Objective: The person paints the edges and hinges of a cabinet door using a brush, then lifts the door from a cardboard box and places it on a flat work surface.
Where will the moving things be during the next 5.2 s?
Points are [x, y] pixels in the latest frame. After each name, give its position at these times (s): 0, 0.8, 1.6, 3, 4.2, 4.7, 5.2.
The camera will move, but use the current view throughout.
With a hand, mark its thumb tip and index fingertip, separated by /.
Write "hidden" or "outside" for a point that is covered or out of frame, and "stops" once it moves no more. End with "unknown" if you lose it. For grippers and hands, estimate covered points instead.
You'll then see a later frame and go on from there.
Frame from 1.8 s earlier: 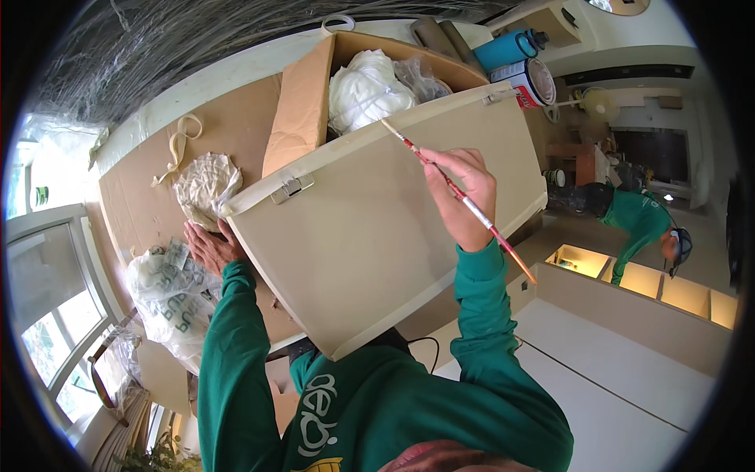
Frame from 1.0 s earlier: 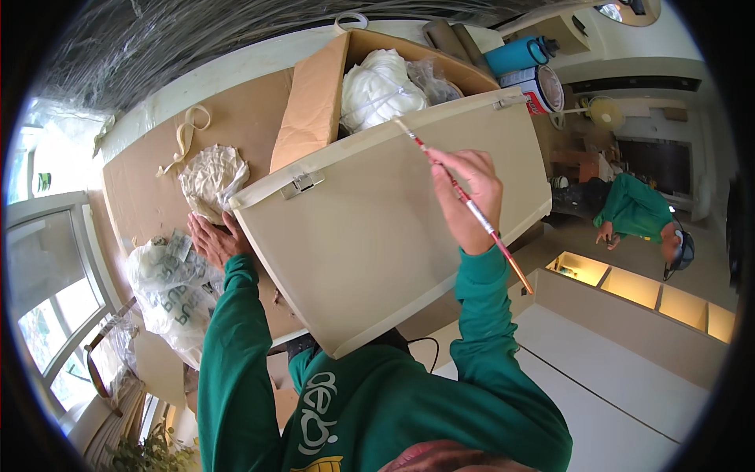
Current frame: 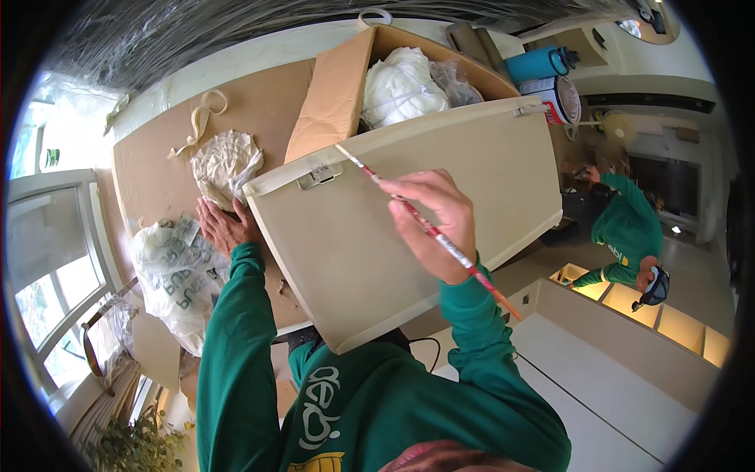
thin red-handled paintbrush: [429, 228] [427, 228] [431, 225] [515, 187] [348, 381] [364, 339] [371, 341]
right hand: [398, 206]/[388, 183] [396, 206]/[388, 185] [400, 200]/[395, 178] [492, 160]/[492, 142] [337, 363]/[337, 356] [347, 320]/[351, 313] [353, 317]/[357, 312]

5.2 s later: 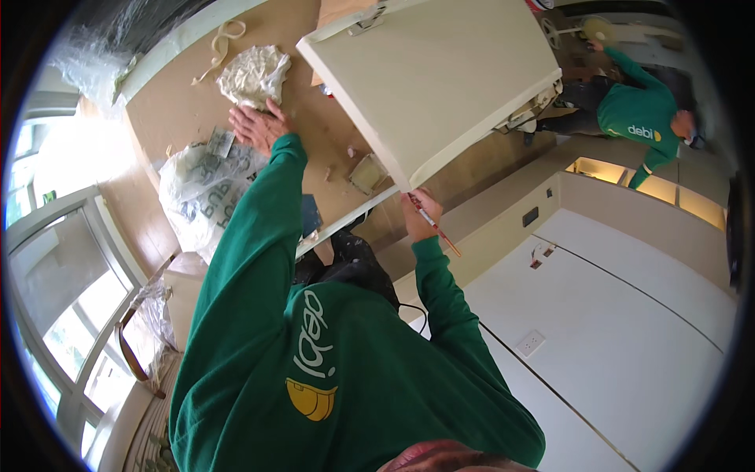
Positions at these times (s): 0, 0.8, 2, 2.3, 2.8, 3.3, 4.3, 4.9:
thin red-handled paintbrush: [426, 216] [510, 252] [396, 87] [393, 87] [390, 82] [397, 84] [398, 83] [476, 6]
right hand: [402, 195]/[405, 189] [517, 242]/[507, 228] [375, 71]/[365, 55] [374, 68]/[364, 52] [365, 70]/[355, 52] [372, 67]/[363, 49] [372, 62]/[366, 42] outside

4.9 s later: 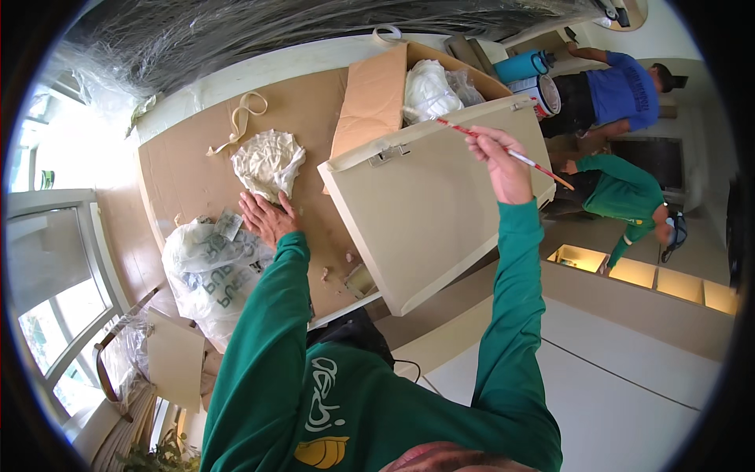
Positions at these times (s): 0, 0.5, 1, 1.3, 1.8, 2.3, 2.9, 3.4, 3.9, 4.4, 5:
thin red-handled paintbrush: [493, 145] [454, 139] [463, 137] [471, 136] [525, 165] [388, 239] [378, 237] [387, 237] [386, 236] [391, 245] [490, 179]
right hand: [484, 138]/[470, 128] [448, 139]/[434, 134] [453, 138]/[440, 132] [458, 135]/[446, 129] [530, 165]/[517, 150] [373, 221]/[381, 184] [370, 218]/[378, 179] [376, 215]/[383, 176] [376, 214]/[380, 177] [375, 225]/[371, 197] [487, 178]/[472, 157]

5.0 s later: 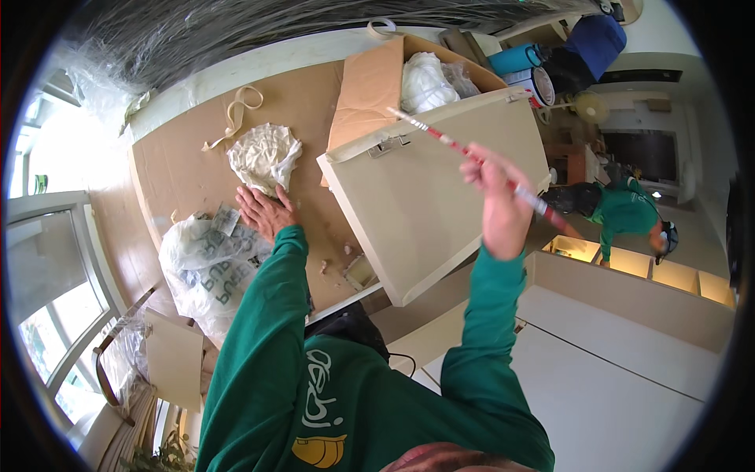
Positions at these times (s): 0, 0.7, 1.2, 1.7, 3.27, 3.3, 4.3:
thin red-handled paintbrush: [490, 169] [468, 130] [472, 135] [505, 136] [489, 349] [483, 348] [391, 299]
left hand: [278, 186]/[249, 187] [277, 187]/[248, 187] [276, 186]/[246, 187] [275, 186]/[246, 186] [288, 283]/[289, 265] [318, 304]/[319, 288] [380, 304]/[381, 297]
right hand: [486, 167]/[471, 148] [457, 126]/[443, 122] [459, 130]/[446, 127] [496, 129]/[485, 124] [501, 355]/[495, 346] [496, 351]/[490, 342] [410, 300]/[404, 293]

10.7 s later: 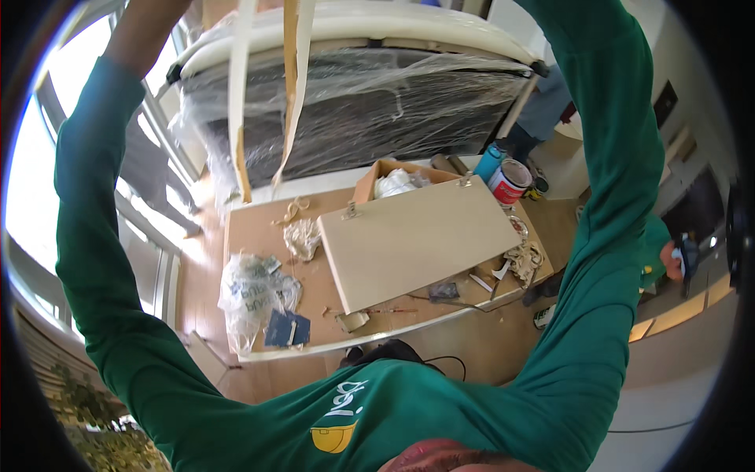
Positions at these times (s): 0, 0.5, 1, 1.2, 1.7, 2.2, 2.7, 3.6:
bunch of masking tape strips: [283, 83] [640, 164] [639, 214] [634, 194] [568, 186] [525, 253] [518, 253] [518, 253]
left hand: outside [709, 122]/[693, 107] [680, 144]/[670, 140] [661, 139]/[654, 135] [587, 150]/[582, 146] [534, 237]/[528, 235] [498, 258]/[489, 259] [400, 336]/[398, 339]

